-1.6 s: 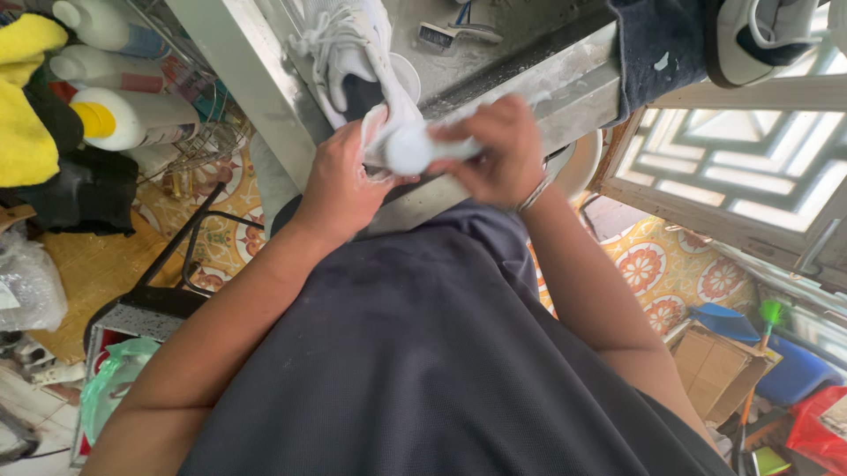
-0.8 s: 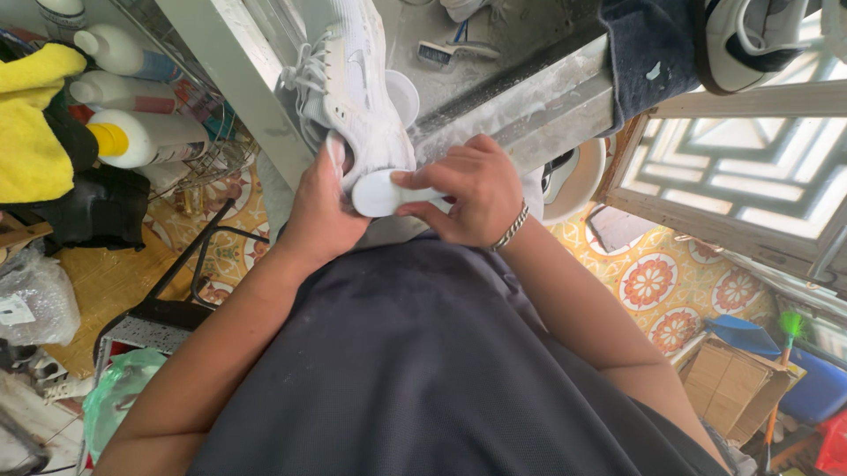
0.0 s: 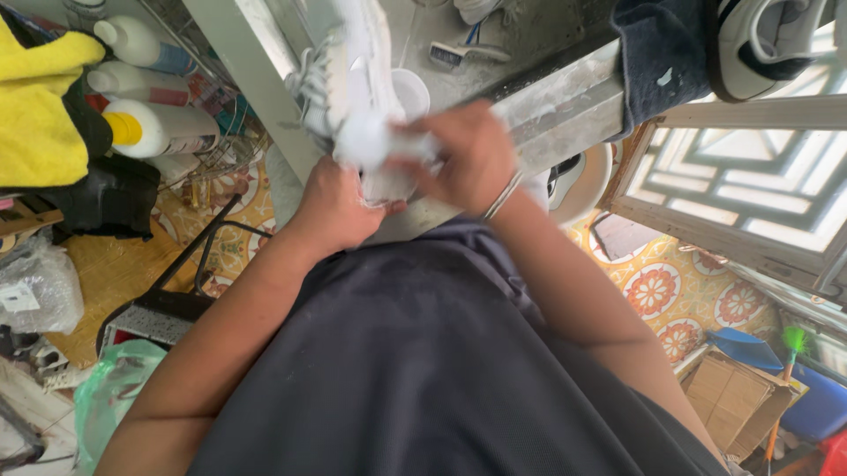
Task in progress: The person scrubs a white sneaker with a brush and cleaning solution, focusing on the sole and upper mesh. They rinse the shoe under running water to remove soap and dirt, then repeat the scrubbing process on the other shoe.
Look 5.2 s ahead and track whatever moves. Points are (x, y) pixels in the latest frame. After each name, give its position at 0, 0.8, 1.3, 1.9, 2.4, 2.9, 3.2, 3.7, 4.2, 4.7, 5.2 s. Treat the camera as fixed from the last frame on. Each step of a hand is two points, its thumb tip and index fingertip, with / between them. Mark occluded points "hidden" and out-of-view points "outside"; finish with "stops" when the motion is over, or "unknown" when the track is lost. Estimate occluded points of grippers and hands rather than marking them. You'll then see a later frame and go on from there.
white mesh sneaker: (357, 90) (369, 79) (354, 101) (378, 125) (422, 154) (435, 156) (433, 161) (438, 161) (430, 170) stops
white round-headed brush: (381, 143) (399, 104) (406, 83) (454, 77) (535, 67) (500, 104) (501, 108) (524, 93) (545, 76) (533, 96) (500, 117)
left hand: (406, 203)/(388, 154) (405, 206)/(374, 156) (383, 220)/(335, 190) (412, 182)/(376, 140) (480, 128)/(455, 70) (496, 131)/(491, 86) (488, 144)/(483, 96) (495, 134)/(490, 96) (482, 140)/(472, 101) (476, 140)/(466, 97) (495, 143)/(483, 74)
right hand: (394, 166)/(401, 132) (395, 123)/(418, 90) (432, 104)/(422, 85) (433, 121)/(414, 102) (527, 90)/(547, 59) (499, 123)/(521, 99) (504, 122)/(525, 103) (511, 119)/(531, 102) (512, 113)/(535, 93) (508, 109)/(527, 96) (502, 129)/(519, 107)

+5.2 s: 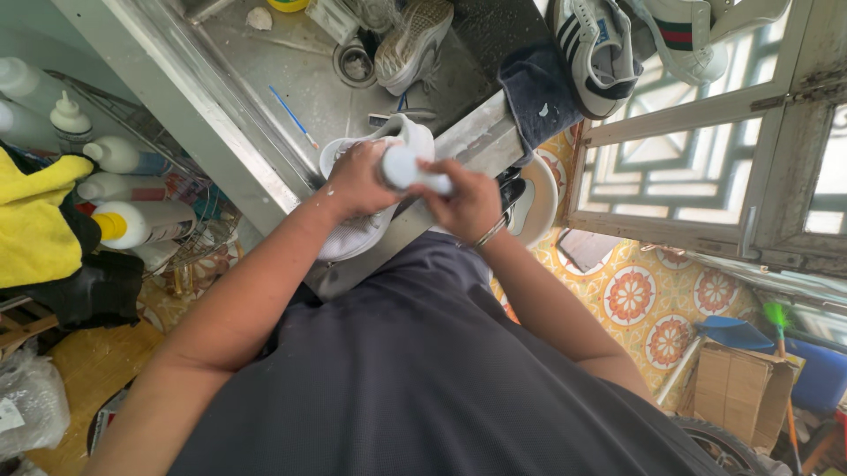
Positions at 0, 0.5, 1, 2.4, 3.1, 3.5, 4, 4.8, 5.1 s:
white mesh sneaker: (371, 219) (384, 208) (387, 197) (288, 52) (241, 158) (236, 125) (241, 152) (315, 175) (316, 167)
white round-headed brush: (412, 171) (430, 157) (439, 135) (388, 66) (305, 103) stops
long white scrub brush with blue bristles: hidden hidden hidden hidden hidden (391, 31) (378, 77) (351, 177) (344, 205)
left hand: (423, 190)/(401, 139) (409, 203)/(403, 175) (410, 194)/(401, 160) (291, 111)/(283, 84) (228, 222)/(187, 180) (244, 195)/(182, 127) (254, 205)/(212, 172) (324, 215)/(298, 171) (335, 221)/(316, 168)
right hand: (425, 179)/(435, 159) (428, 178)/(443, 163) (429, 157)/(443, 144) (398, 83)/(395, 56) (400, 23)/(413, 11) (388, 54)/(393, 15) (362, 199)/(357, 194) (372, 193)/(350, 155) (364, 220)/(339, 184)

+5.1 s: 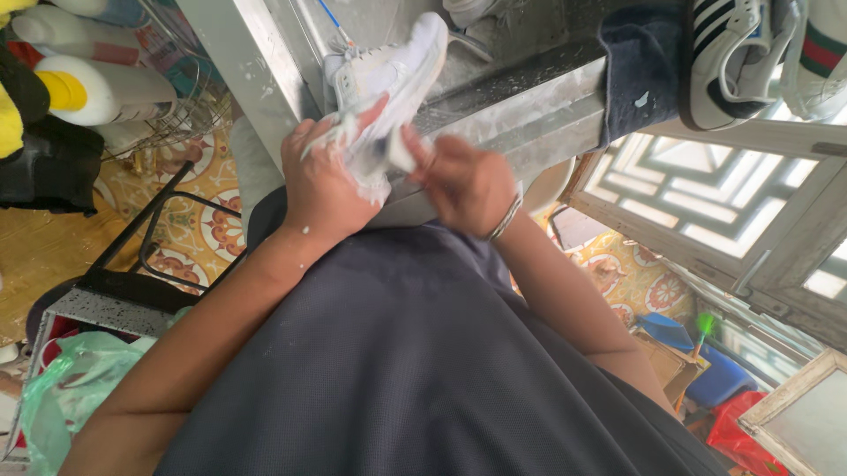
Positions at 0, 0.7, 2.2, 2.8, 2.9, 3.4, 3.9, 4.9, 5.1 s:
white mesh sneaker: (381, 95) (383, 103) (356, 158) (331, 177) (335, 175) (329, 179) (335, 178) (334, 148) (340, 157)
long white scrub brush with blue bristles: (400, 152) (414, 128) (408, 145) (386, 165) (409, 131) (381, 175) (428, 83) (357, 161) (395, 101)
left hand: (382, 167)/(383, 98) (376, 175)/(382, 98) (344, 238)/(360, 145) (323, 264)/(327, 171) (321, 265)/(328, 172) (308, 269)/(320, 176) (311, 269)/(322, 180) (338, 227)/(303, 132) (341, 232)/(311, 143)
right hand: (415, 174)/(403, 126) (426, 157)/(410, 109) (434, 166)/(422, 120) (416, 177)/(398, 130) (418, 165)/(405, 113) (419, 182)/(404, 164) (430, 116)/(420, 60) (397, 166)/(379, 125) (405, 140)/(391, 91)

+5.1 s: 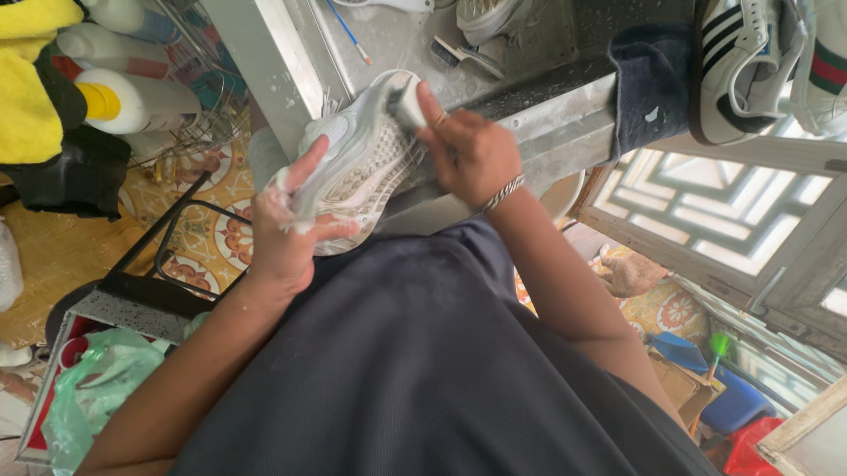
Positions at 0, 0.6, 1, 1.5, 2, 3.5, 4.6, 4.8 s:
white mesh sneaker: (357, 159) (364, 145) (372, 142) (371, 137) (368, 142) (329, 160) (307, 200) (317, 196)
long white scrub brush with blue bristles: (412, 106) (401, 162) (390, 188) (370, 204) (376, 172) (359, 182) (323, 136) (374, 86)
left hand: (356, 231)/(330, 145) (363, 178)/(337, 142) (362, 170)/(338, 140) (325, 152)/(341, 140) (322, 151)/(344, 150) (287, 202)/(287, 184) (271, 234)/(270, 217) (271, 237)/(272, 220)
right hand: (420, 144)/(408, 96) (421, 185)/(410, 139) (408, 215)/(396, 169) (396, 222)/(385, 172) (399, 197)/(390, 172) (389, 210)/(369, 168) (358, 152)/(335, 101) (377, 115)/(366, 77)

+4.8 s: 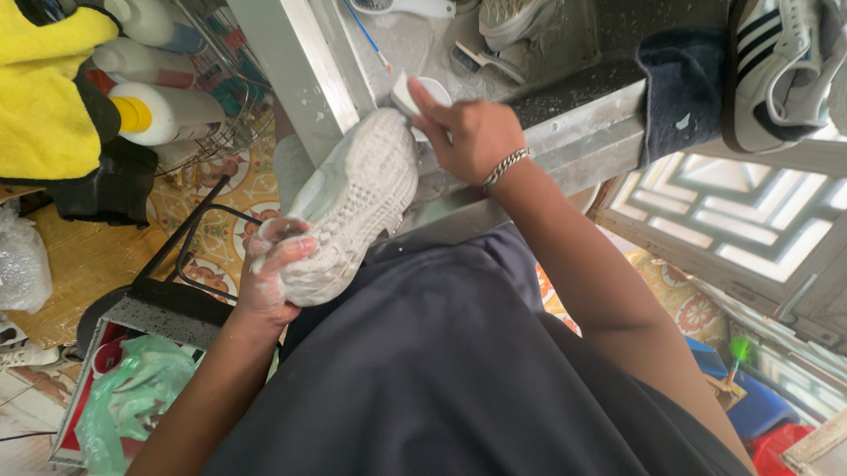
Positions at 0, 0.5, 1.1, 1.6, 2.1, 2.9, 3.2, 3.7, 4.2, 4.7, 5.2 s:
white mesh sneaker: (348, 205) (346, 207) (340, 208) (341, 204) (349, 196) outside outside outside outside outside outside
long white scrub brush with blue bristles: (408, 97) (380, 118) (402, 131) (403, 168) (450, 96) outside outside outside outside outside outside
left hand: (304, 247)/(304, 229) (304, 247)/(302, 230) (286, 251)/(290, 232) (285, 246)/(291, 226) (292, 240)/(293, 217) outside outside outside outside outside (397, 91)/outside
right hand: (410, 125)/(401, 88) (400, 157)/(384, 130) (412, 166)/(398, 120) (421, 196)/(408, 149) (457, 136)/(453, 90) outside outside outside outside outside (423, 127)/(414, 98)

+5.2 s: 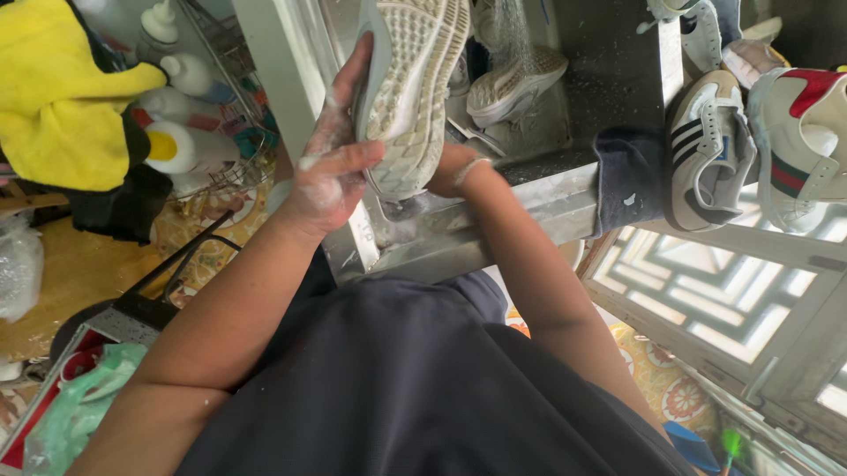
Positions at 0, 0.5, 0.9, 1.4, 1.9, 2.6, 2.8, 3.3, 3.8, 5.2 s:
white mesh sneaker: (410, 86) (377, 136) (417, 175) (431, 187) (430, 181) (431, 185) (429, 181) (427, 186) (425, 199) (418, 194)
long white scrub brush with blue bristles: (557, 87) (526, 141) (498, 188) (430, 229) (421, 237) (427, 246) (420, 246) (456, 219) (471, 230) (426, 253)
left hand: (382, 155)/(368, 42) (363, 267)/(344, 103) (392, 190)/(416, 158) (420, 185)/(426, 185) (418, 184)/(429, 187) (421, 188)/(431, 190) (422, 188)/(433, 189) (415, 192)/(429, 188) (401, 293)/(416, 183) (414, 288)/(401, 173)
right hand: (418, 186)/(414, 162) (392, 175)/(380, 146) (493, 217)/(512, 176) (435, 244)/(441, 210) (429, 256)/(433, 222) (433, 260)/(440, 225) (430, 262)/(438, 229) (461, 233)/(468, 206) (467, 249)/(481, 211) (435, 275)/(430, 239)

